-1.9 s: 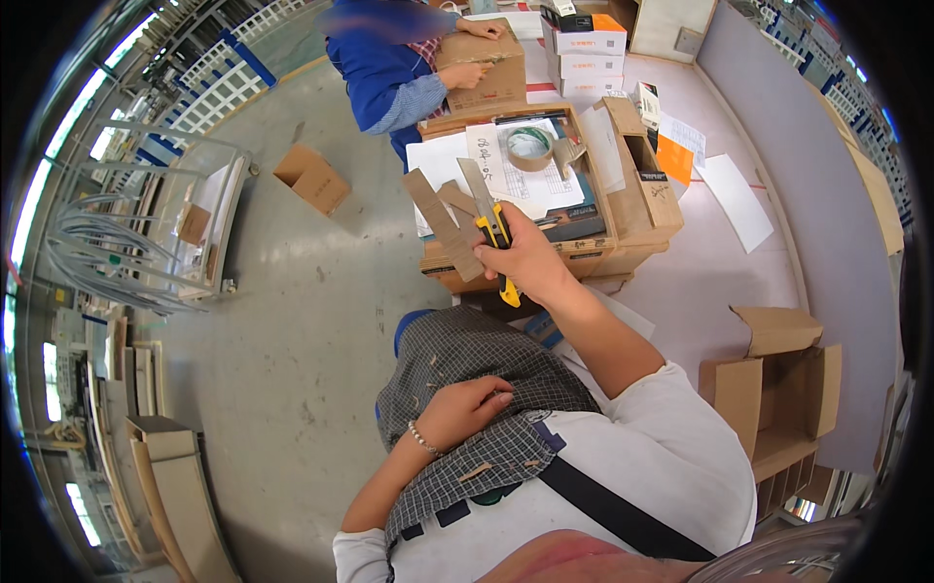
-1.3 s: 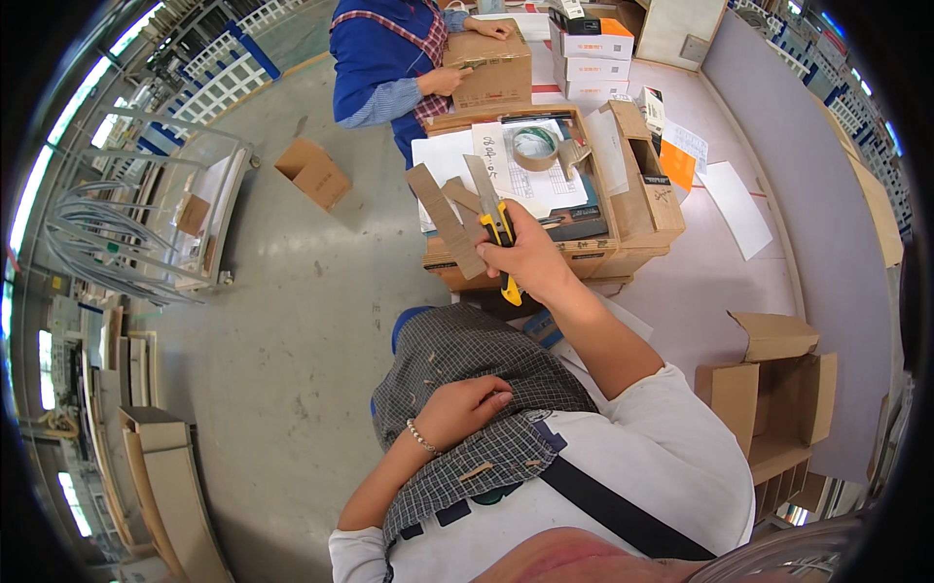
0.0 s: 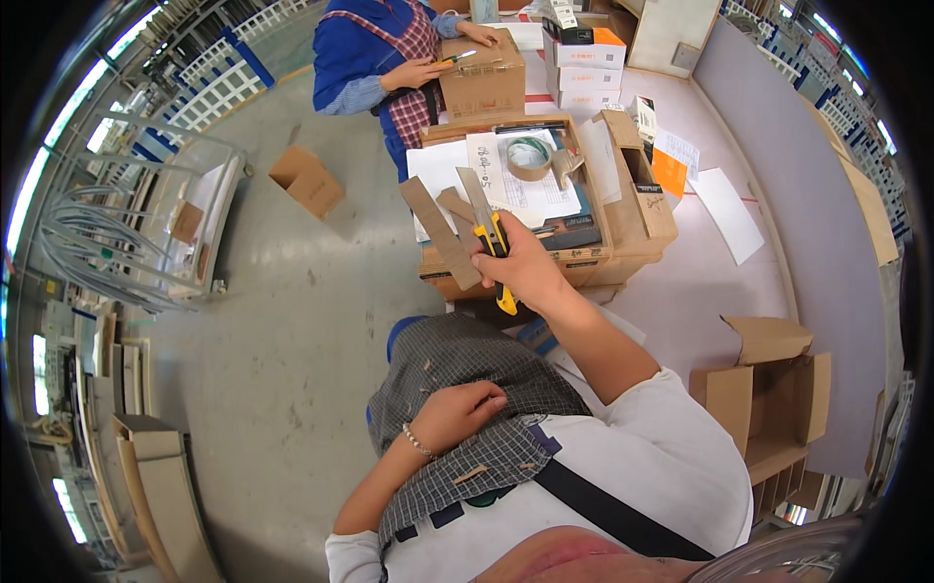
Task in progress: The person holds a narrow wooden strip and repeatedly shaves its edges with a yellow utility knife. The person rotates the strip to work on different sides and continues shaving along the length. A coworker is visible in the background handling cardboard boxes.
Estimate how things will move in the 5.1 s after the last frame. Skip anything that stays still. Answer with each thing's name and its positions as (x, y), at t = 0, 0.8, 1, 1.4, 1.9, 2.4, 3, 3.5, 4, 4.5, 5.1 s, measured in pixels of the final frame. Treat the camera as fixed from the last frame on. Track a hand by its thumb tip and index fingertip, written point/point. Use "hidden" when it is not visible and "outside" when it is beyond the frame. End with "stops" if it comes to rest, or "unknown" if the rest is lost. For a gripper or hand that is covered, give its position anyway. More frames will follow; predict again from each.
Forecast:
yellow and black utility knife: (490, 240) (486, 242) (486, 242) (484, 242) (483, 242) (481, 243) (482, 242) (443, 308) (438, 361) (445, 358) (443, 349)
narrow wooden strip: (441, 233) (436, 235) (436, 235) (435, 236) (434, 237) (433, 238) (432, 236) (372, 316) (341, 335) (343, 335) (360, 336)
left hand: (502, 402)/(499, 399) (502, 403)/(500, 397) (502, 404)/(500, 397) (504, 401)/(501, 398) (503, 401)/(500, 398) (502, 402)/(500, 396) (499, 398)/(495, 393) (373, 318)/(393, 317) (335, 338)/(358, 333) (337, 340)/(361, 338) (352, 340)/(375, 337)
right hand: (475, 259)/(475, 232) (469, 261)/(469, 234) (470, 262)/(470, 234) (469, 262)/(468, 235) (467, 262)/(466, 235) (466, 262)/(464, 236) (467, 262)/(466, 234) (433, 338)/(426, 308) (440, 378)/(426, 352) (444, 377)/(430, 350) (446, 361)/(430, 338)

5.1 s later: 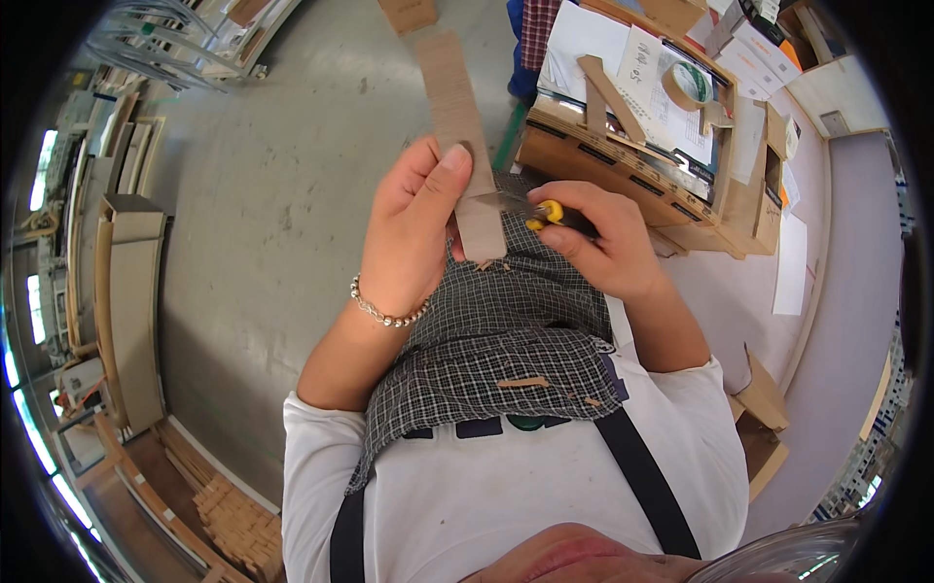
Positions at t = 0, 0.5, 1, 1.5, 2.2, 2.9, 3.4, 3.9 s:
yellow and black utility knife: (552, 213) (592, 145) (592, 164) (587, 183) (568, 142) (614, 124) (557, 185) (574, 176)
narrow wooden strip: (463, 146) (503, 176) (514, 196) (507, 205) (516, 206) (522, 161) (422, 176) (439, 173)
left hand: (451, 145)/(479, 156) (496, 190)/(511, 205) (505, 216)/(508, 233) (482, 220)/(506, 223) (530, 227)/(515, 216) (522, 174)/(513, 123) (463, 189)/(432, 127) (465, 190)/(454, 134)
right hand: (548, 228)/(541, 192) (583, 164)/(581, 132) (580, 180)/(586, 138) (571, 195)/(578, 155) (537, 168)/(565, 108) (564, 129)/(600, 92) (566, 198)/(556, 159) (578, 189)/(571, 144)

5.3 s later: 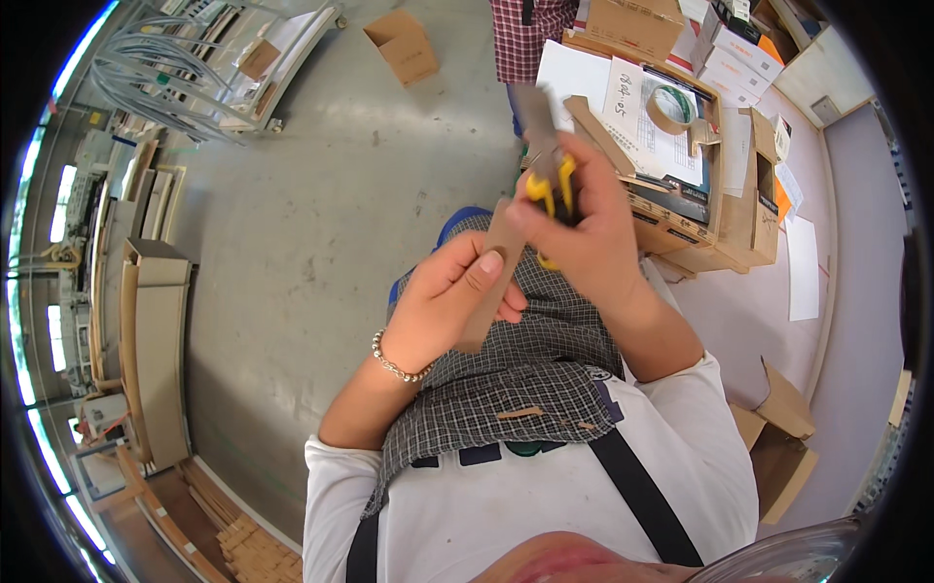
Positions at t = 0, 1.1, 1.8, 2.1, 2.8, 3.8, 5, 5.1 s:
yellow and black utility knife: (552, 182) (531, 215) (568, 220) (612, 137) (590, 160) (483, 237) (501, 216) (495, 224)
narrow wooden strip: (492, 274) (467, 204) (485, 207) (483, 229) (503, 237) (343, 291) (393, 163) (382, 166)
left hand: (491, 244)/(514, 265) (446, 253)/(458, 274) (454, 261)/(460, 282) (446, 272)/(447, 296) (451, 273)/(448, 284) (362, 261)/(364, 215) (368, 208)/(401, 212) (362, 211)/(393, 208)
right hand: (518, 205)/(539, 132) (523, 231)/(529, 191) (559, 230)/(560, 199) (601, 140)/(607, 111) (570, 179)/(575, 115) (483, 252)/(477, 209) (511, 219)/(499, 183) (504, 233)/(495, 196)

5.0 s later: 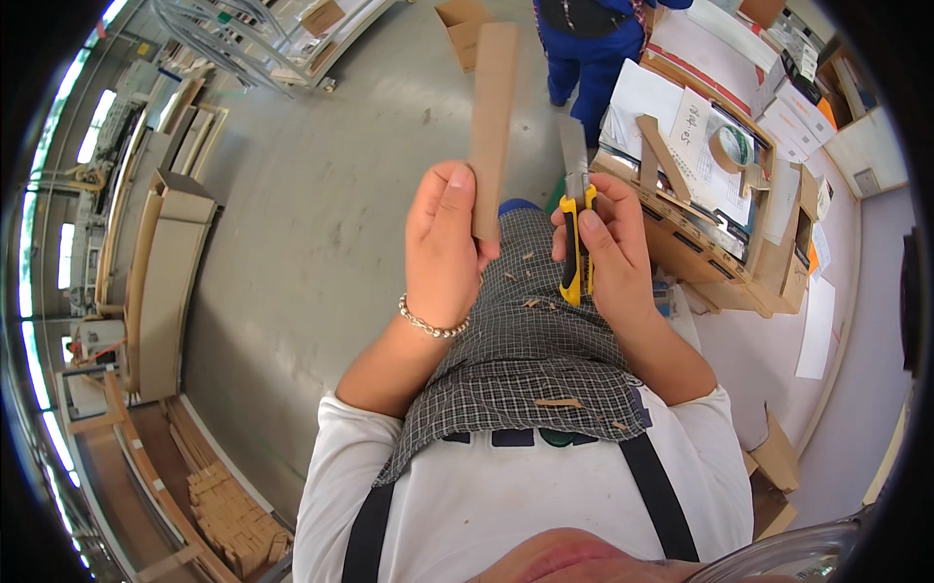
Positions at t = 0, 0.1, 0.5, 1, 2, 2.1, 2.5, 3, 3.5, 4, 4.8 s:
yellow and black utility knife: (578, 208) (571, 214) (579, 204) (625, 180) (593, 204) (605, 199) (584, 226) (578, 229) (593, 211) (609, 204) (620, 201)
narrow wooden strip: (490, 131) (479, 131) (490, 143) (528, 168) (543, 227) (521, 219) (499, 221) (516, 242) (538, 249) (525, 228) hidden
left hand: (457, 168)/(486, 180) (451, 170)/(479, 174) (468, 179)/(485, 176) (496, 207)/(505, 200) (542, 223)/(550, 231) (520, 217)/(529, 219) (494, 200)/(490, 213) (510, 220)/(504, 230) (569, 272)/(542, 238) (552, 239)/(559, 208) (604, 285)/(615, 274)
right hand: (589, 213)/(581, 177) (578, 225)/(574, 188) (572, 229)/(576, 191) (618, 194)/(622, 165) (566, 224)/(597, 170) (584, 211)/(608, 164) (593, 236)/(587, 202) (587, 235)/(583, 202) (595, 207)/(587, 187) (614, 192)/(602, 177) (624, 192)/(615, 171)

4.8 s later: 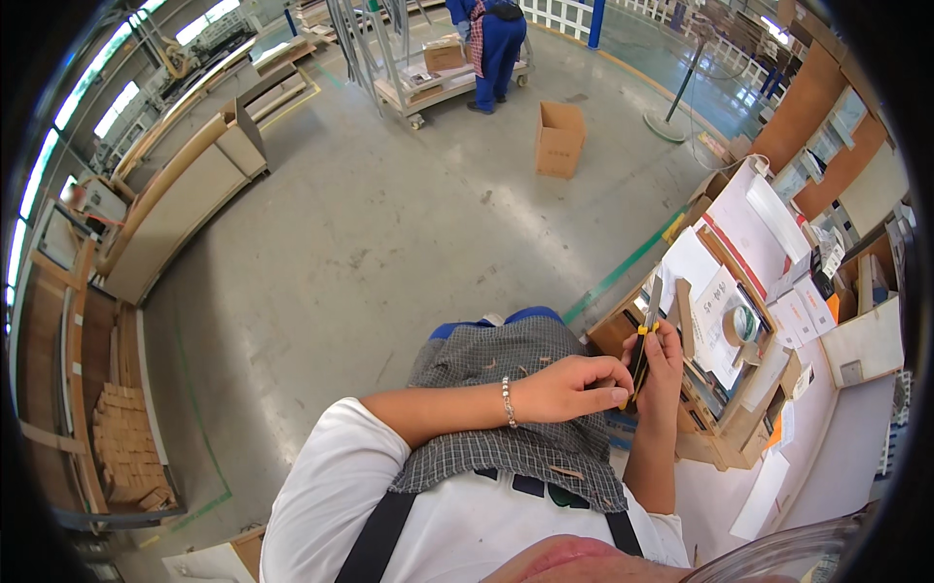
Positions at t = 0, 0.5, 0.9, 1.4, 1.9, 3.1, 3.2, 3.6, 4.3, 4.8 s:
yellow and black utility knife: (645, 341) (647, 343) (643, 344) (619, 346) (642, 306) (669, 335) (675, 333) (640, 331) (657, 333) (644, 338)
narrow wooden strip: hidden hidden (562, 397) (551, 417) (558, 398) (604, 334) (606, 330) (598, 358) (598, 336) (588, 357)
left hand: (623, 397)/(629, 392) (622, 400)/(626, 396) (600, 360)/(603, 365) (570, 398)/(557, 402) (555, 418)/(549, 415) (559, 351)/(558, 343) (551, 350)/(548, 344) (551, 315)/(550, 314) (562, 349)/(561, 341) (572, 346)/(578, 342)
right hand: (652, 335)/(650, 317) (653, 337)/(652, 320) (652, 339)/(646, 323) (628, 331)/(624, 316) (645, 314)/(651, 272) (658, 333)/(683, 302) (665, 328)/(688, 298) (623, 338)/(650, 297) (643, 337)/(676, 299) (627, 343)/(655, 300)

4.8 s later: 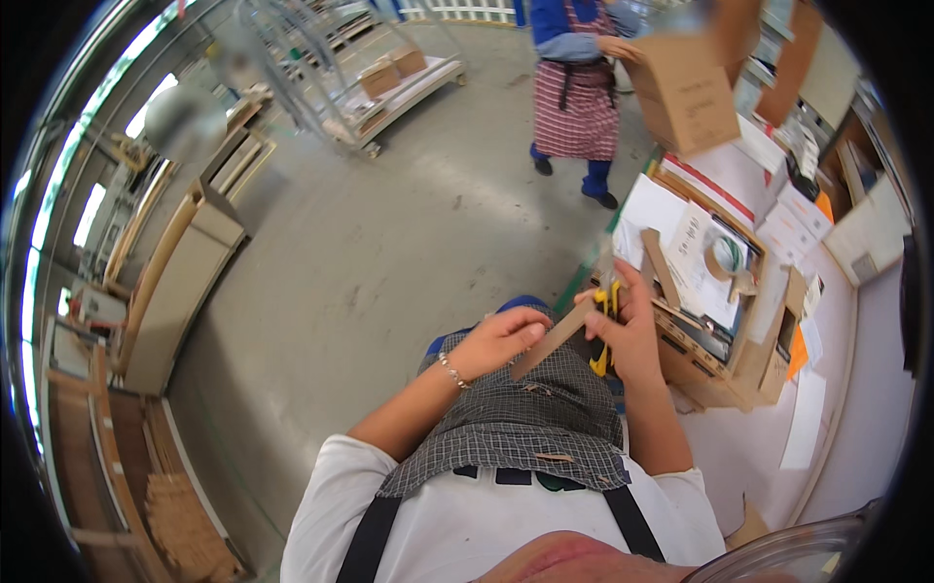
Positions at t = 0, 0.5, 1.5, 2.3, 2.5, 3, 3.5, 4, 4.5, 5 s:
yellow and black utility knife: (607, 303) (618, 294) (618, 294) (626, 299) (656, 292) (627, 296) (597, 311) (576, 323) (621, 309) (611, 320)
narrow wooden strip: (553, 338) (564, 324) (562, 323) (564, 324) (583, 321) (548, 324) (500, 291) (528, 312) (572, 326) (554, 340)
left hand: (539, 331)/(547, 324) (553, 353)/(546, 358) (552, 355)/(541, 345) (549, 363)/(539, 349) (532, 361)/(529, 355) (544, 342)/(546, 344) (491, 290)/(514, 288) (515, 328)/(530, 307) (530, 348)/(552, 325) (554, 364)/(563, 309)
right hand: (589, 314)/(610, 261) (595, 301)/(620, 253) (596, 302)/(620, 254) (606, 301)/(631, 258) (643, 291)/(663, 254) (615, 295)/(632, 258) (598, 313)/(598, 286) (572, 330)/(575, 300) (606, 325)/(629, 261) (579, 346)/(625, 271)

